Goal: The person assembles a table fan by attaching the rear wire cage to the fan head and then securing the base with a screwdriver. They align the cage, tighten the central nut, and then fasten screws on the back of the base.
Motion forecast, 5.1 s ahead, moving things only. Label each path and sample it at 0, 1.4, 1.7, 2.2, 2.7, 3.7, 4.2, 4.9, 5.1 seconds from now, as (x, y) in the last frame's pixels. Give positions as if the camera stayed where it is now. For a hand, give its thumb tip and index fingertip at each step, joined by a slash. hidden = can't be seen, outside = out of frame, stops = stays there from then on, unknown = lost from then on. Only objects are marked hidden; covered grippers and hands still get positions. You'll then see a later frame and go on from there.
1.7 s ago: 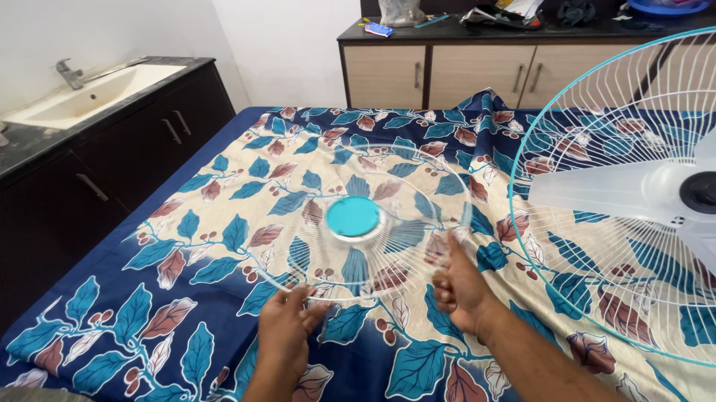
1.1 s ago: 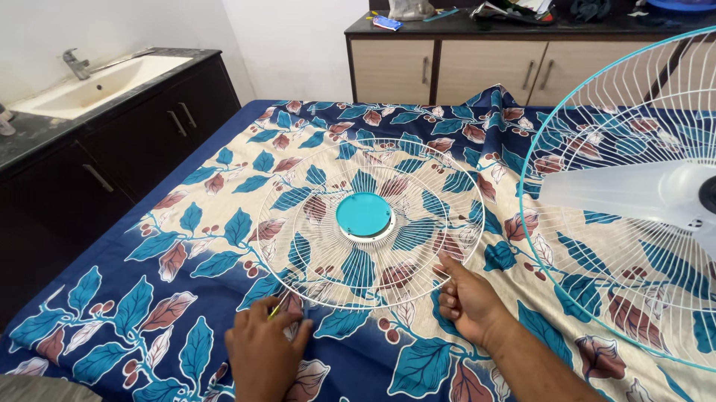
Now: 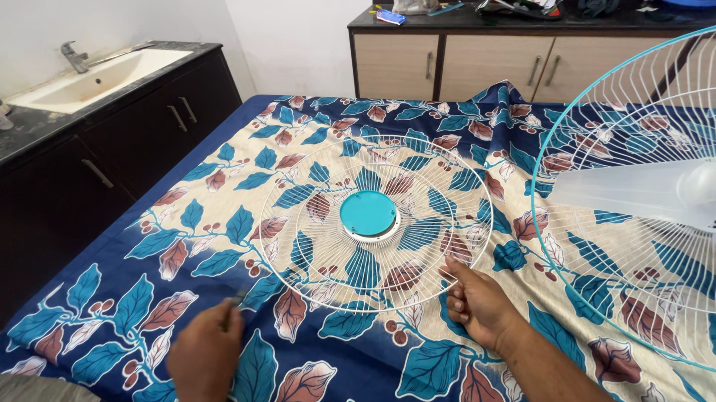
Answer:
white wire fan grille: (374, 224) (375, 262) (385, 253) (394, 176) (373, 243) (375, 263) stops
round teal centre cap: (368, 213) (361, 251) (304, 208) (297, 250) (374, 267) stops
yellow screwdriver: (236, 301) (192, 298) stops
left hand: (234, 313)/(227, 305) (339, 257)/(322, 263) (268, 219)/(273, 234) (262, 268)/(268, 279) (326, 344)/(285, 311) (386, 284)/(382, 261) (376, 289)/(373, 268) stops
right hand: (452, 260)/(443, 273) (495, 285)/(477, 278) (505, 273)/(491, 276) (515, 240)/(513, 254) (500, 281)/(477, 284) (481, 248)/(512, 227) (502, 288)/(522, 302) (491, 322)/(526, 347) (491, 324)/(517, 347)

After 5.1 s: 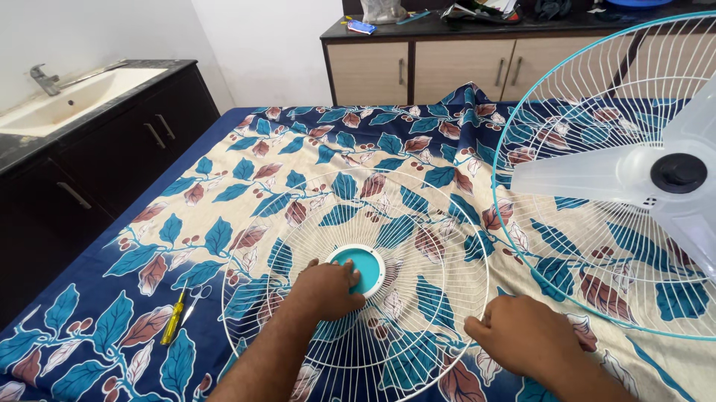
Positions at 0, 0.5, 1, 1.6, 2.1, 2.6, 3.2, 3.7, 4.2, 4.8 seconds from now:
left hand: (360, 301)/(355, 276) (361, 298)/(359, 276) (236, 280)/(204, 272) (239, 284)/(245, 267) (238, 284)/(240, 265) (232, 289)/(235, 271) (236, 281)/(236, 261) (234, 279)/(236, 262) (239, 274)/(214, 255) (359, 298)/(357, 276)
right hand: (469, 323)/(496, 345) (451, 266)/(468, 258) (370, 289)/(356, 272) (370, 284)/(353, 275) (368, 282)/(357, 276) (370, 284)/(354, 275) (362, 281)/(370, 280) (360, 281)/(369, 283) (365, 266)/(356, 254) (463, 258)/(483, 270)

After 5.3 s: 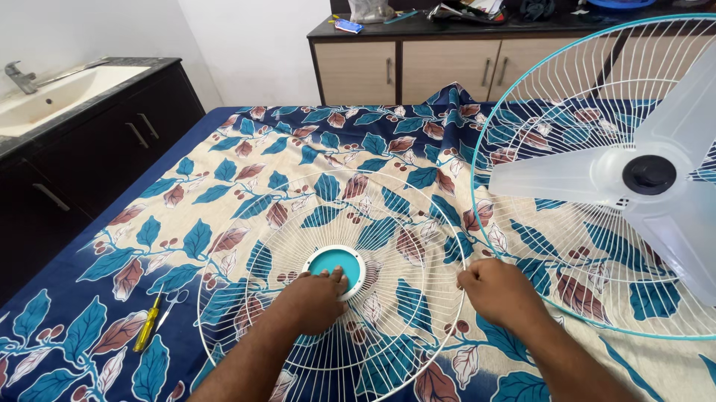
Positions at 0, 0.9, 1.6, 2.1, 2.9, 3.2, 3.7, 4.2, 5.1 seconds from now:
round teal centre cap: (335, 270) (334, 271) (343, 272) (346, 268) stops
left hand: (341, 304)/(344, 279) (336, 306)/(345, 277) (339, 300)/(330, 297) (353, 301)/(348, 294) stops
right hand: (461, 277)/(471, 289) (466, 244)/(461, 246) (373, 260)/(386, 254) (376, 263)/(369, 261) (373, 274)/(368, 272) (371, 274)/(367, 273) (353, 246)/(352, 243) (344, 244)/(337, 245) (338, 244)/(335, 244)

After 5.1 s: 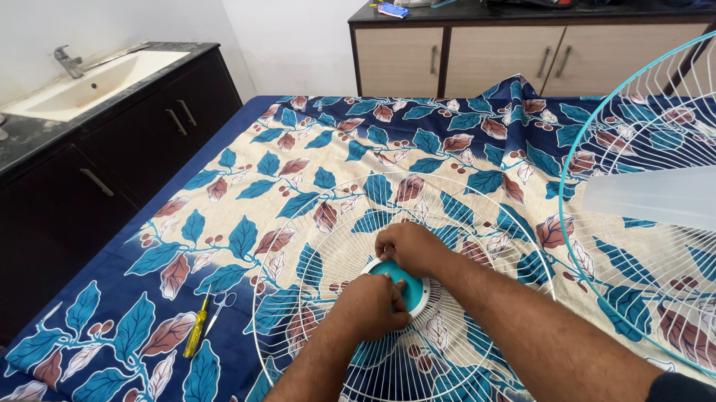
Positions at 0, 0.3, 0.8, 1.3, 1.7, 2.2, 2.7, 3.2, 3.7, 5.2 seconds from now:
yellow screwdriver: (197, 329) (197, 329) (197, 329) (197, 329) (200, 320) (296, 280) (430, 279) (449, 230) (421, 222) (385, 232)
left hand: (403, 324)/(401, 317) (401, 323)/(398, 317) (400, 323)/(395, 321) (334, 289)/(337, 269) (207, 327)/(193, 324) (297, 278)/(271, 256) (389, 283)/(398, 283) (378, 278)/(378, 265) stops
right hand: (386, 254)/(382, 255) (384, 260)/(384, 258) (391, 266)/(387, 265) (388, 250)/(379, 241) (391, 290)/(384, 281) (395, 301)/(374, 245) (421, 279)/(413, 265) (441, 226)/(452, 197) (412, 219)/(420, 190) (375, 235)/(372, 205)

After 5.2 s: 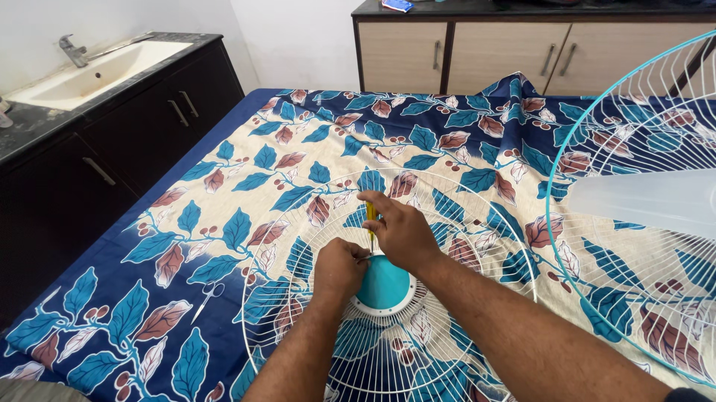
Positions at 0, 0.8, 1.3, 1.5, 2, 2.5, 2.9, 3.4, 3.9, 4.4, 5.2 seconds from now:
yellow screwdriver: (371, 221) (360, 229) (366, 234) (371, 235) (370, 235) (369, 228) (372, 229) (376, 232) (362, 236) (369, 231) (364, 240)
left hand: (367, 262)/(367, 253) (365, 263)/(366, 256) (366, 263)/(366, 255) (366, 262)/(366, 252) (366, 260)/(365, 251) (364, 260)/(365, 251) (356, 255)/(357, 233) (376, 229)/(369, 219) (388, 241)/(379, 225) (372, 229)/(368, 222) (362, 244)/(366, 224)
right hand: (362, 224)/(360, 195) (359, 227)/(345, 202) (354, 228)/(351, 211) (356, 227)/(357, 209) (360, 226)/(355, 206) (362, 232)/(367, 213) (365, 233)/(370, 215) (361, 237)/(370, 230) (364, 240)/(363, 234) (362, 240)/(371, 236) (368, 253)/(368, 227)

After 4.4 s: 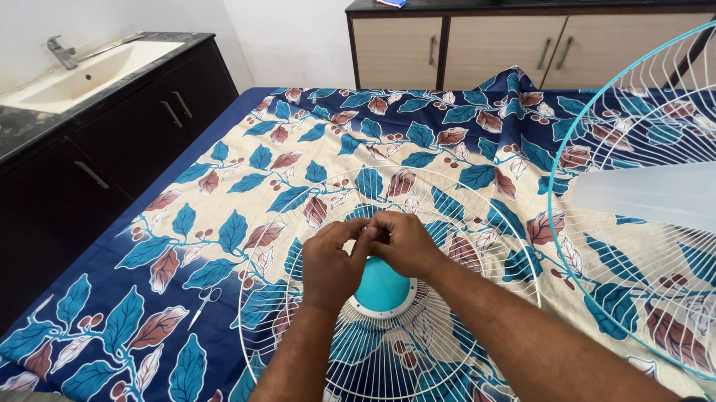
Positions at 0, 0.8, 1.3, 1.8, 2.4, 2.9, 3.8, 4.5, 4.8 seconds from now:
white wire fan grille: (383, 288) (383, 288) (383, 288) (383, 288) (383, 288) (383, 288) (331, 244) (282, 214) (292, 219)
round teal centre cap: (381, 286) (381, 286) (381, 286) (381, 286) (381, 286) (381, 286) (334, 241) (285, 214) (296, 217)
yellow screwdriver: (369, 234) (364, 243) (172, 290) (185, 291) (185, 294) (197, 288) (184, 315) stops
left hand: (371, 232)/(367, 225) (362, 248)/(366, 228) (173, 293)/(161, 297) (192, 309)/(186, 302) (203, 313)/(189, 313) (203, 302)/(190, 301) (222, 319)/(236, 304) (254, 285)/(212, 299) (440, 273)/(430, 259)
right hand: (362, 243)/(371, 239) (368, 256)/(367, 229) (482, 261)/(495, 248) (517, 314)/(526, 300) (535, 324)/(529, 295) (536, 323)/(535, 294) (522, 337)/(514, 317) (566, 341)/(565, 322) outside

